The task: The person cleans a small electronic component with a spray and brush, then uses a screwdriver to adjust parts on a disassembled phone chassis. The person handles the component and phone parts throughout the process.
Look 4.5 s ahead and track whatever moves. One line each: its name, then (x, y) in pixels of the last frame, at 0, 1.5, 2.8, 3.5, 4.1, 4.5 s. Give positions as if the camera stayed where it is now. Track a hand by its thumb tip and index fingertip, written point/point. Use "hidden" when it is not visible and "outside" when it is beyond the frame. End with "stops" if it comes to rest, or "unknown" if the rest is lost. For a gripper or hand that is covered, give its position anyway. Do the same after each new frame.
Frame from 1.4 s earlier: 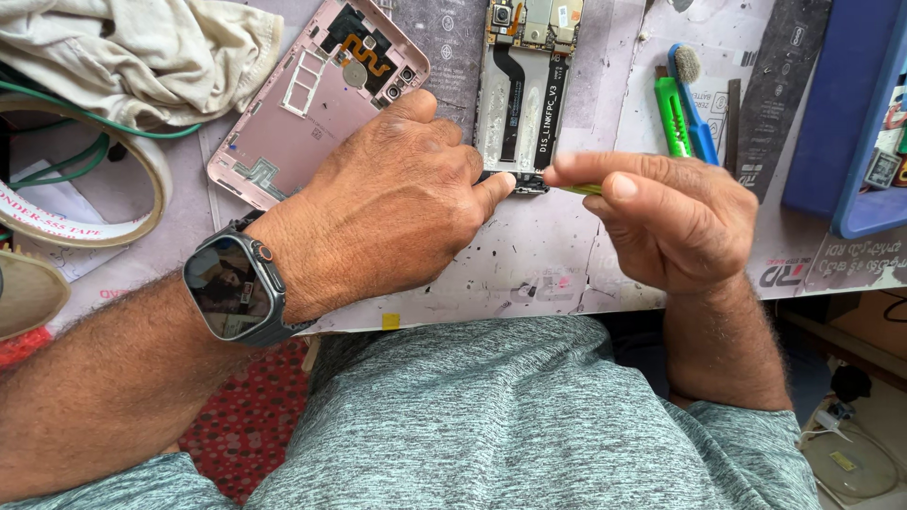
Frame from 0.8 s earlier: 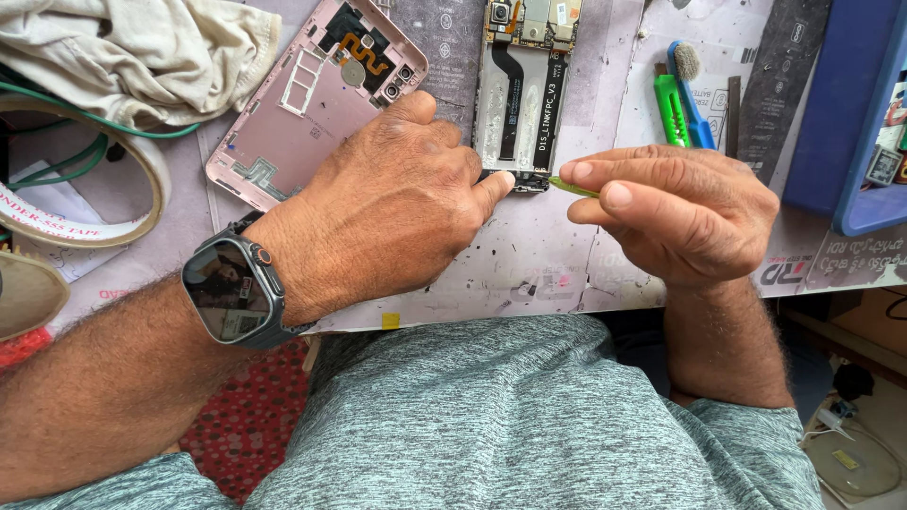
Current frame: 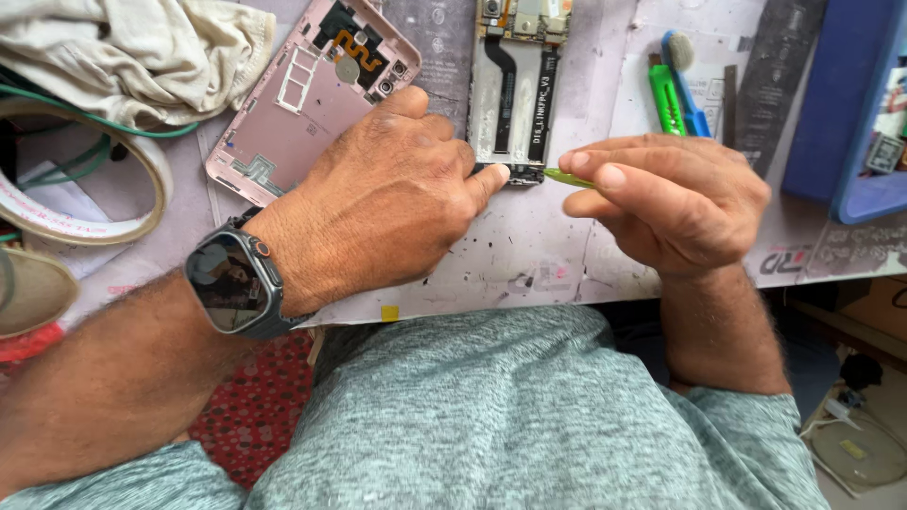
green precision screwdriver: (578, 181) hidden hidden (564, 183) (544, 141) (339, 90)
left hand: (456, 202)/(481, 177) (446, 221)/(499, 189) (434, 223)/(485, 185) (449, 225)/(460, 206) (338, 15)/(327, 58) unknown
right hand: (575, 201)/(600, 169) (561, 204)/(573, 178) (554, 198)/(572, 153) (552, 193)/(574, 152) (549, 150)/(589, 65) (334, 106)/(312, 12)

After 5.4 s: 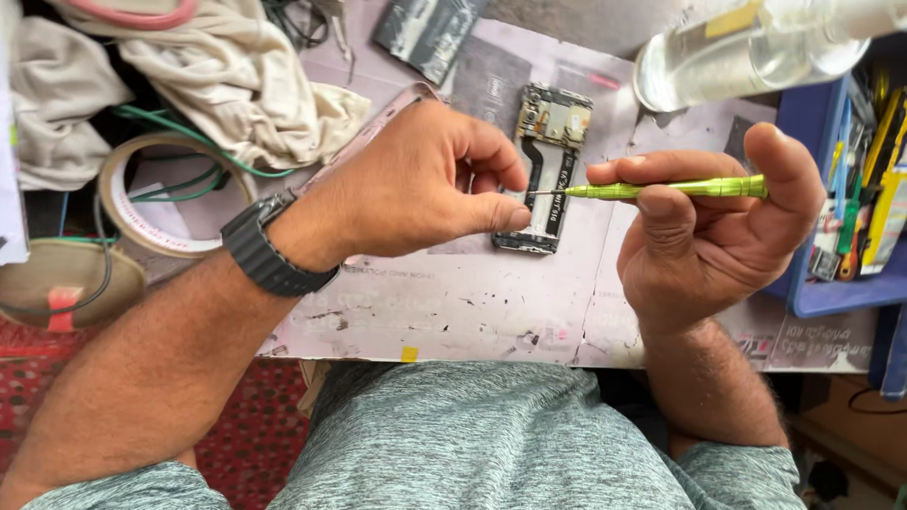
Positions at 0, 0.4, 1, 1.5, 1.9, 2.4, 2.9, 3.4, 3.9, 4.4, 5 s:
green precision screwdriver: (666, 188) (660, 193) (670, 214) (664, 210) (660, 213) (668, 221) (610, 252) (588, 249) (582, 245) (566, 252) (536, 246)
left hand: (519, 215)/(514, 199) (528, 215)/(523, 208) (530, 216)/(523, 207) (529, 218)/(523, 210) (527, 209)/(519, 205) (526, 221)/(522, 194) (448, 298)/(480, 261) (433, 316)/(486, 262) (435, 316)/(488, 259) (439, 316)/(474, 268) (430, 310)/(505, 235)
right hand: (660, 207)/(754, 139) (655, 211)/(744, 148) (664, 235)/(771, 162) (651, 230)/(755, 159) (645, 227)/(746, 171) (657, 237)/(754, 188) (593, 263)/(658, 225) (569, 260)/(623, 219) (564, 257)/(616, 218) (548, 262)/(595, 227) (543, 254)/(553, 225)

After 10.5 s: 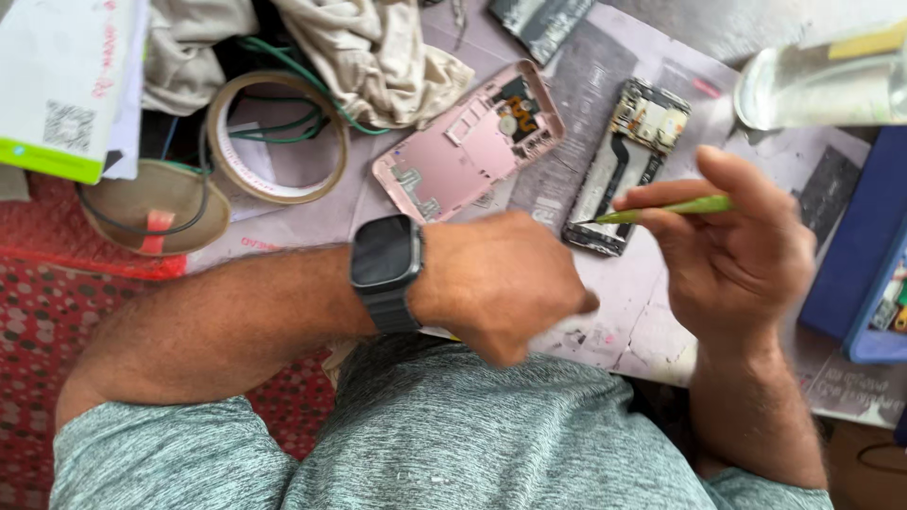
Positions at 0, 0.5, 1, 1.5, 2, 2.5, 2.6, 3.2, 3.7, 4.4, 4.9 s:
green precision screwdriver: (666, 210) (544, 162) (595, 167) (739, 247) (727, 247) (775, 261) (776, 260) (765, 254) (761, 252) (753, 246) (732, 302)
left hand: (509, 331)/(555, 303) (521, 335)/(521, 326) (524, 337)/(531, 331) (608, 225)/(612, 186) (605, 224)/(592, 215) (626, 224)/(621, 214) (625, 225)/(619, 215) (622, 225)/(612, 220) (616, 225)/(610, 218) (613, 227)/(612, 215) (576, 261)/(601, 244)
right hand: (648, 216)/(701, 154) (544, 175)/(574, 111) (592, 178)/(639, 113) (721, 262)/(820, 225) (709, 262)/(809, 223) (754, 279)/(887, 232) (753, 278)/(889, 232) (741, 272)/(868, 224) (742, 272)/(866, 218) (731, 263)/(846, 216) (721, 311)/(820, 289)

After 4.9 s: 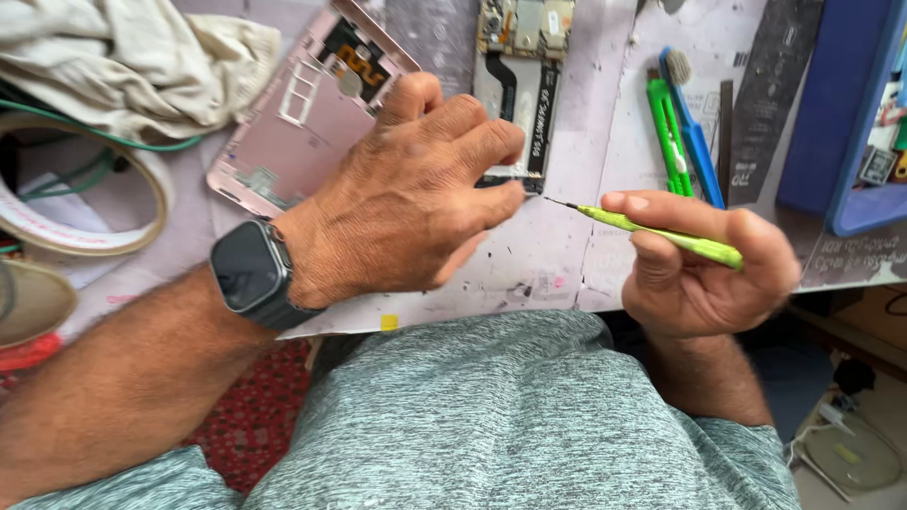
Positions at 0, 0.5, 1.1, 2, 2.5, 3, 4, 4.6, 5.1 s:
green precision screwdriver: (655, 234) (654, 227) (646, 224) (591, 220) (599, 222) (595, 226) (605, 223) (610, 215) (598, 216)
left hand: (485, 223)/(503, 199) (490, 203)/(490, 195) (490, 195)/(483, 195) (480, 202)/(480, 203) (481, 197)/(476, 200) (477, 200)/(477, 202) (480, 199)/(486, 198) stops
right hand: (650, 245)/(746, 201) (643, 239)/(728, 200) (631, 236)/(709, 195) (582, 235)/(615, 201) (613, 231)/(619, 196) (597, 236)/(614, 207) (595, 241)/(624, 199) (603, 226)/(627, 189) (594, 230)/(625, 192)

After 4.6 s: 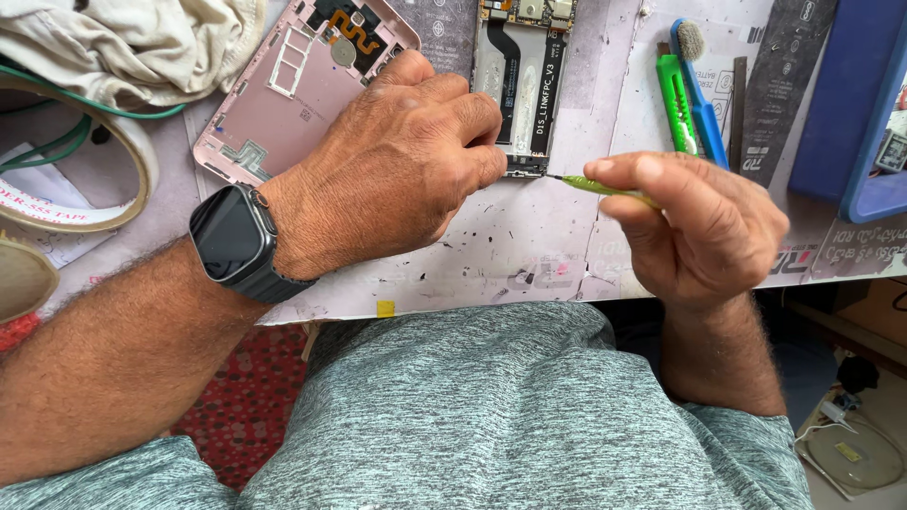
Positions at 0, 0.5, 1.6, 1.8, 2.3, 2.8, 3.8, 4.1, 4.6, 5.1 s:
green precision screwdriver: (615, 191) (603, 191) (611, 198) (612, 199) (568, 190) (585, 197) (594, 214) (688, 127) (343, 83) (334, 61)
left hand: (478, 170)/(484, 172) (473, 172)/(483, 174) (470, 172)/(484, 173) (468, 173)/(481, 173) (469, 177)/(481, 174) (465, 171)/(474, 173) (457, 187)/(467, 187) (501, 266)/(462, 259) (473, 265)/(466, 253) (475, 257)/(468, 250)
right hand: (607, 204)/(634, 162) (598, 207)/(632, 165) (594, 205)/(626, 168) (598, 206)/(627, 165) (576, 208)/(615, 177) (585, 213)/(617, 174) (578, 225)/(630, 176) (678, 135)/(774, 22) (351, 97)/outside (335, 78)/outside

